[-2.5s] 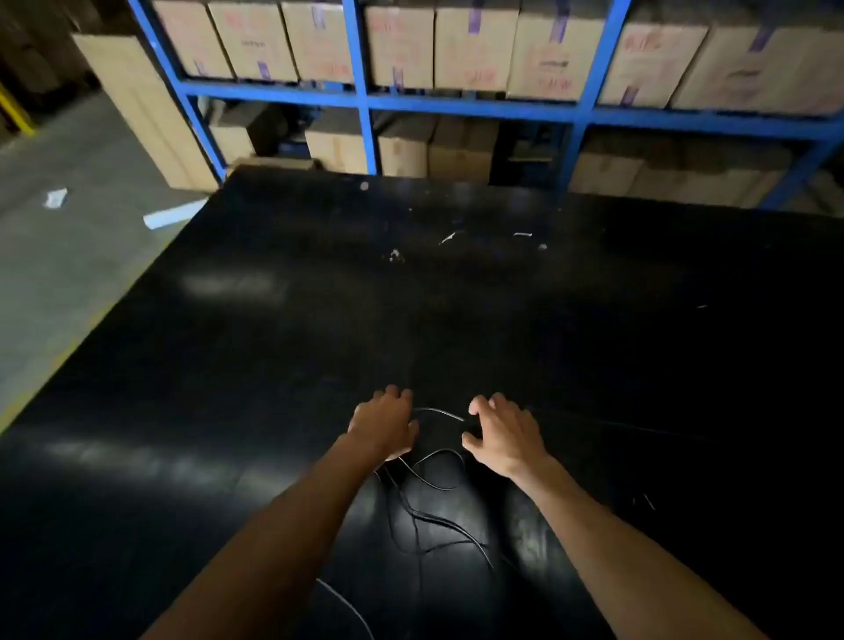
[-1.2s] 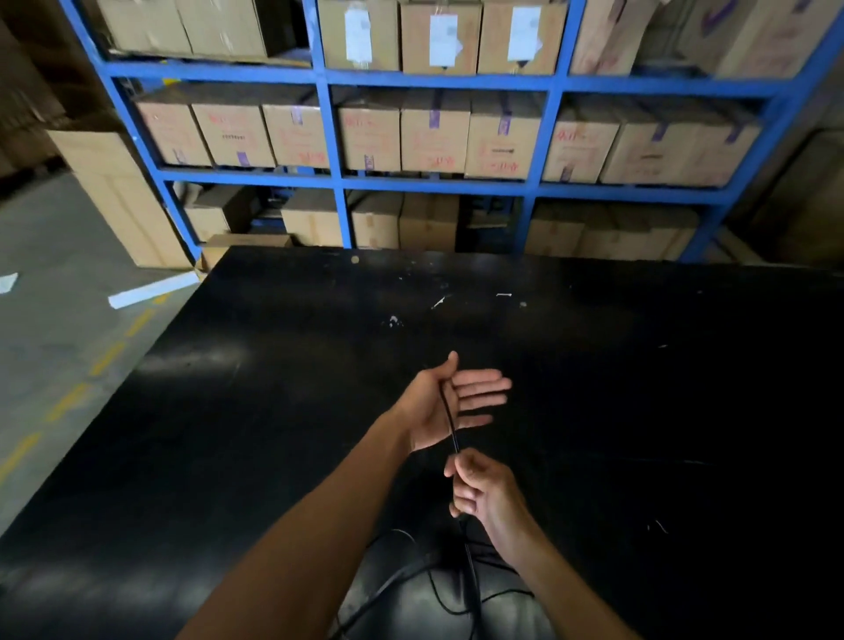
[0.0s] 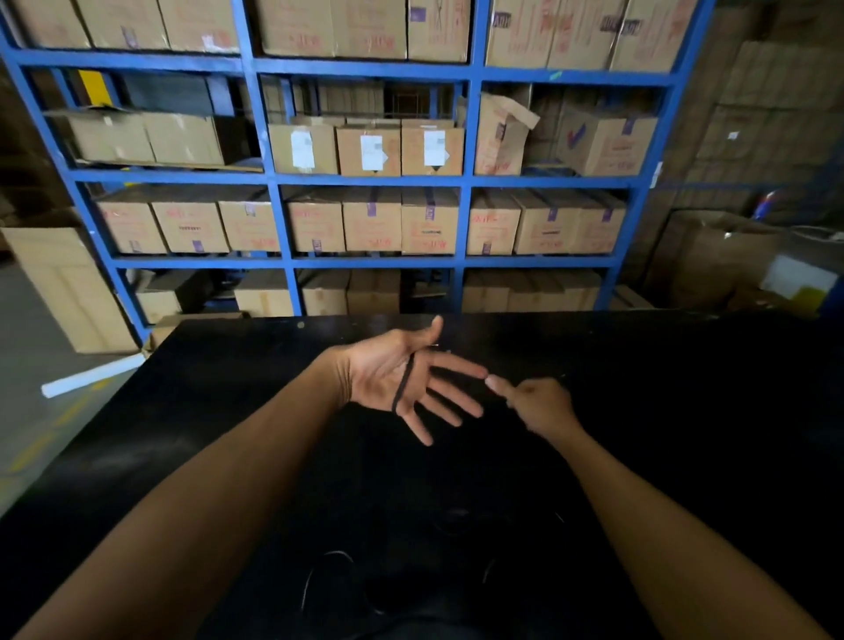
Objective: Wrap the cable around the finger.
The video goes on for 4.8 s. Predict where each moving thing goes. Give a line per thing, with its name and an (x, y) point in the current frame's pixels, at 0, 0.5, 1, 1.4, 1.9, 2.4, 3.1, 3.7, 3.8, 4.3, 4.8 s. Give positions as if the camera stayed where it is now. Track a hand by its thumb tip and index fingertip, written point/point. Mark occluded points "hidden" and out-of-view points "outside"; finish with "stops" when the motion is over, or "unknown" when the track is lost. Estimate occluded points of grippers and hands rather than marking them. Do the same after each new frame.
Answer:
black cable: (405, 383) (480, 472) (435, 374) (469, 436) (424, 340) (428, 351) (436, 316) (420, 333) (419, 334) (425, 323) (414, 281)
left hand: (446, 325)/(483, 380) (396, 320)/(423, 333) (371, 264)/(415, 258) (453, 363)/(484, 392) (369, 272)/(411, 280) (330, 209)/(372, 201) (344, 181)/(379, 172) (338, 180)/(372, 175) (335, 178)/(370, 174) (316, 173)/(354, 161) (365, 202)/(413, 198)
right hand: (486, 377)/(506, 413) (459, 313)/(457, 329) (447, 414)/(432, 445) (469, 380)/(486, 376) (427, 368)/(415, 381) (436, 413)/(435, 362) (417, 351)/(411, 354) (409, 377)/(428, 369) (412, 374)/(430, 368) (438, 337)/(416, 374) (419, 362)/(421, 395)

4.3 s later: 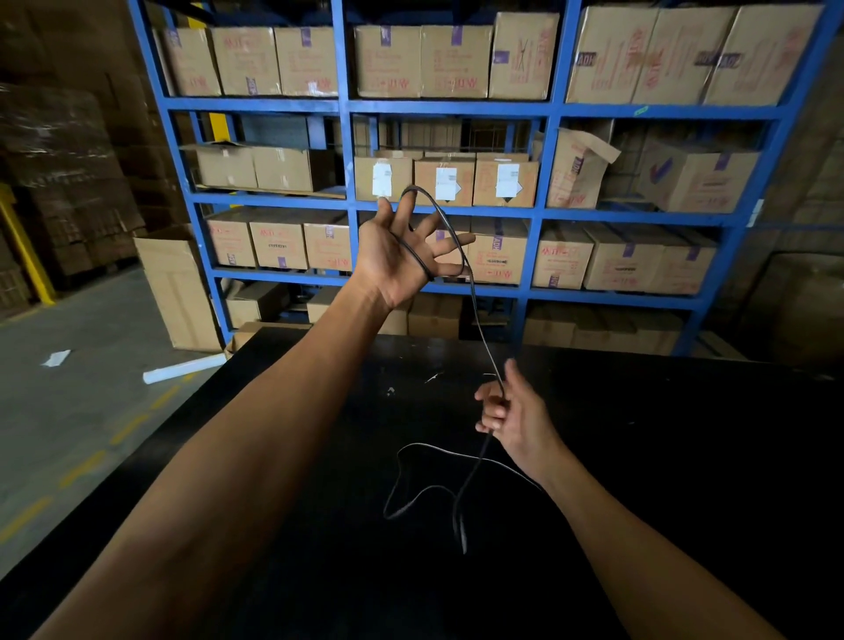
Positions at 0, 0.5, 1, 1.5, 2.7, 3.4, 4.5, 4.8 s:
black cable: (488, 350) (481, 307) (447, 407) (471, 340) (431, 336) (467, 480) (475, 467) (465, 473)
left hand: (400, 202)/(434, 192) (443, 230)/(488, 228) (453, 352)/(476, 386) (432, 278)/(469, 270) (394, 288)/(428, 287) (481, 417)/(500, 456) (482, 404)/(517, 438) (468, 413)/(487, 442)
right hand: (500, 365)/(474, 399) (478, 388)/(477, 422) (503, 349)/(503, 360) (468, 402)/(446, 419) (479, 394)/(469, 433) (492, 415)/(515, 404) (491, 425)/(512, 422) (484, 380)/(509, 401)

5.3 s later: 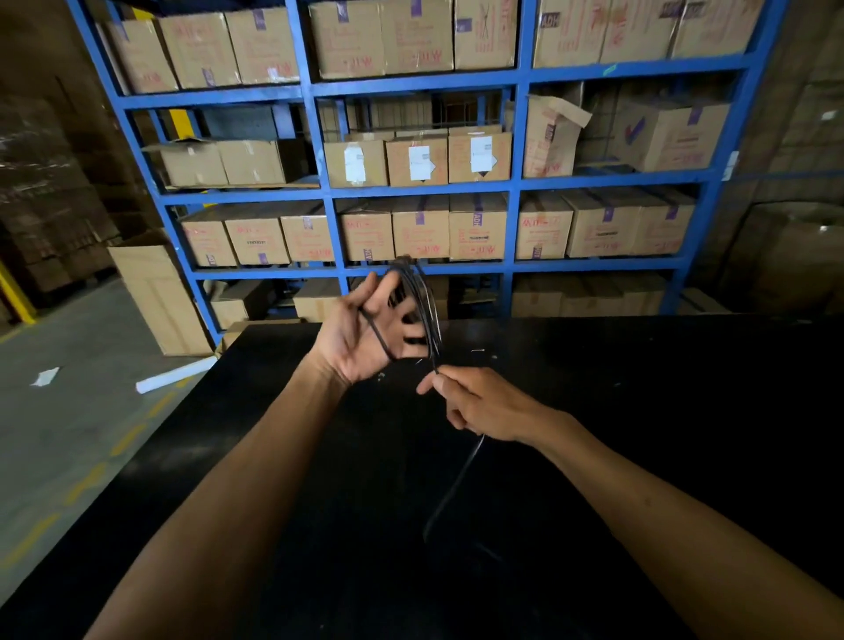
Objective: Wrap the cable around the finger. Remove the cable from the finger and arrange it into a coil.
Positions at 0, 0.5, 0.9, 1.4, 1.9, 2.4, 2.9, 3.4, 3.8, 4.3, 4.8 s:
black cable: (426, 310) (445, 419) (406, 376) (416, 306) (432, 335) (389, 277) (447, 394) (441, 409) (429, 332) (431, 310) (457, 336)
left hand: (389, 280)/(434, 277) (437, 351)/(477, 383) (383, 335)/(414, 352) (380, 278)/(432, 274) (403, 288)/(453, 298) (354, 251)/(401, 244) (431, 331)/(478, 364) (434, 349)/(459, 378) (391, 303)/(418, 314) (394, 292)/(429, 300) (405, 295)/(427, 320)
right hand: (437, 374)/(420, 393) (459, 358)/(482, 371) (457, 335)/(455, 347) (431, 394)/(417, 409) (453, 429)/(416, 412) (457, 367)/(454, 388) (449, 376)/(461, 386) (465, 345)/(456, 356) (447, 346)/(443, 328) (440, 337)/(443, 313) (479, 333)/(485, 301)

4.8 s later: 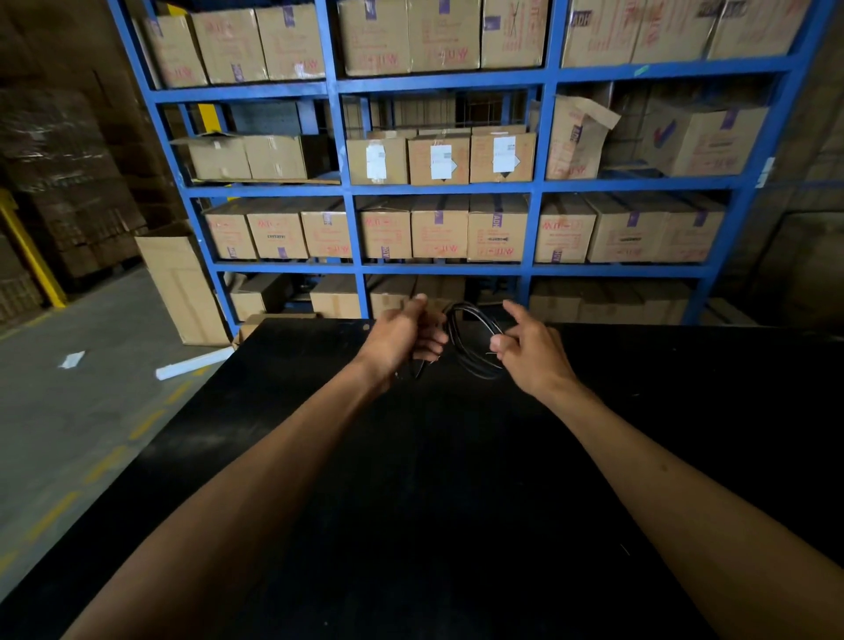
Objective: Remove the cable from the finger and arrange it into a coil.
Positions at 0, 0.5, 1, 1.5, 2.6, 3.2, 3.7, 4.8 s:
black cable: (473, 339) (460, 343) (463, 355) (474, 347) (468, 370) (432, 307) (428, 323) (454, 362)
left hand: (422, 296)/(444, 322) (422, 296)/(415, 279) (458, 317)/(463, 333) (460, 316)/(468, 316) (463, 313)/(467, 332) (400, 270)/(411, 279) (401, 279)/(409, 291) (437, 304)/(462, 329)
right hand: (496, 338)/(503, 305) (482, 344)/(476, 327) (494, 338)/(474, 308) (497, 306)/(487, 302) (482, 322)/(476, 315) (485, 385)/(472, 369) (507, 326)/(498, 308) (479, 332)/(476, 317)

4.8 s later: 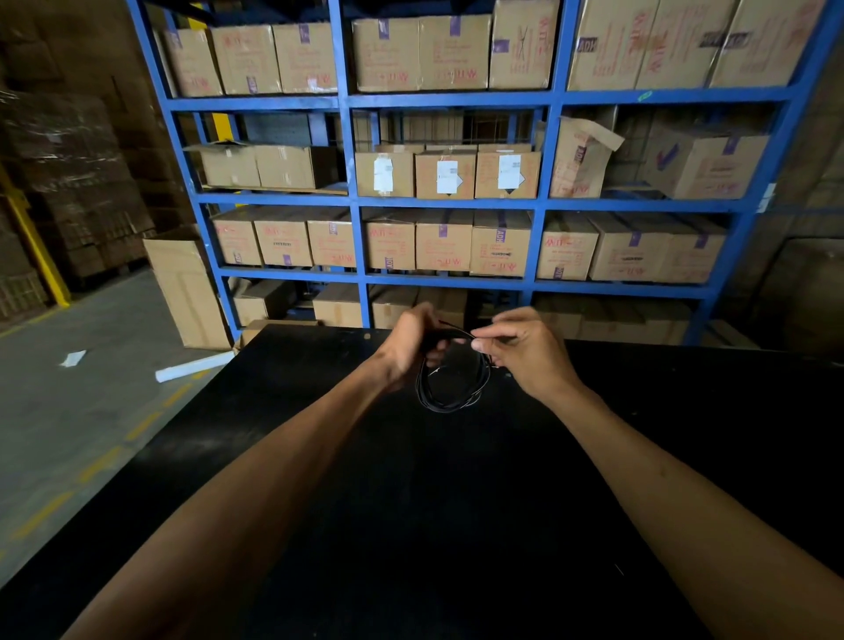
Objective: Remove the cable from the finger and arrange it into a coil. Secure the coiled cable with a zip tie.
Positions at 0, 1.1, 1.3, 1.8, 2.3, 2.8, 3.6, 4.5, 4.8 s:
black cable: (452, 373) (470, 372) (466, 380) (480, 408) (520, 477) (577, 505) (567, 525) (560, 489) (575, 483)
black zip tie: hidden hidden hidden hidden hidden (614, 563) (604, 573) (626, 493) (605, 471)
left hand: (438, 315)/(461, 342) (462, 327)/(467, 324) (456, 344)/(462, 353) (466, 375)/(471, 383) (514, 442)/(513, 459) (567, 476)/(563, 491) (560, 492)/(552, 508) (546, 460)/(546, 478) (564, 454)/(567, 468)
right hand: (478, 345)/(476, 330) (488, 326)/(478, 317) (480, 347)/(473, 336) (488, 376)/(484, 364) (542, 433)/(539, 427) (653, 560)/(645, 550) (604, 567)/(597, 565) (631, 476)/(619, 492) (597, 485)/(602, 473)

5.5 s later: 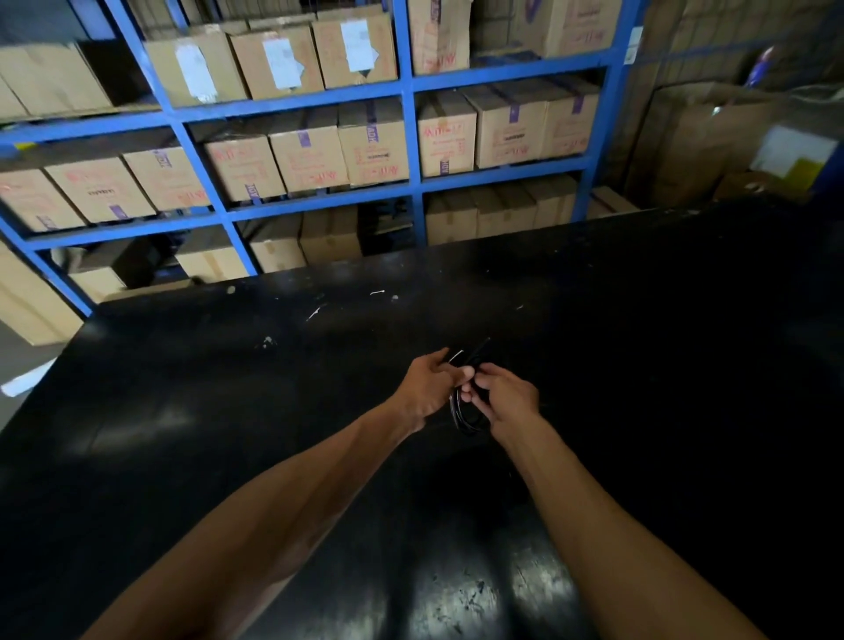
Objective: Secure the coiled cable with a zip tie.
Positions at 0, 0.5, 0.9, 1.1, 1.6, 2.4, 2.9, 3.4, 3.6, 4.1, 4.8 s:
black cable: (466, 402) (467, 405) (471, 409) (474, 411) (464, 406) (449, 365) (469, 383) (472, 388) (479, 402) (460, 433) (458, 440)
black zip tie: (473, 373) (470, 367) (477, 364) (475, 366) (480, 364) (452, 358) (473, 347) (474, 354) (478, 368) hidden hidden
left hand: (469, 371)/(456, 356) (466, 377)/(466, 374) (465, 379)/(465, 371) (472, 383)/(478, 376) (470, 380)/(473, 376) (429, 348)/(440, 347) (453, 355)/(467, 334) (462, 344)/(472, 350) (465, 362)/(473, 378) (443, 400)/(451, 400) (443, 407)/(450, 408)
right hand: (476, 380)/(476, 366) (472, 377)/(474, 370) (484, 379)/(479, 362) (486, 368)/(482, 363) (495, 371)/(476, 351) (483, 384)/(462, 348) (481, 356)/(476, 345) (485, 356)/(476, 355) (489, 370)/(480, 362) (508, 427)/(515, 441) (492, 427)/(491, 420)

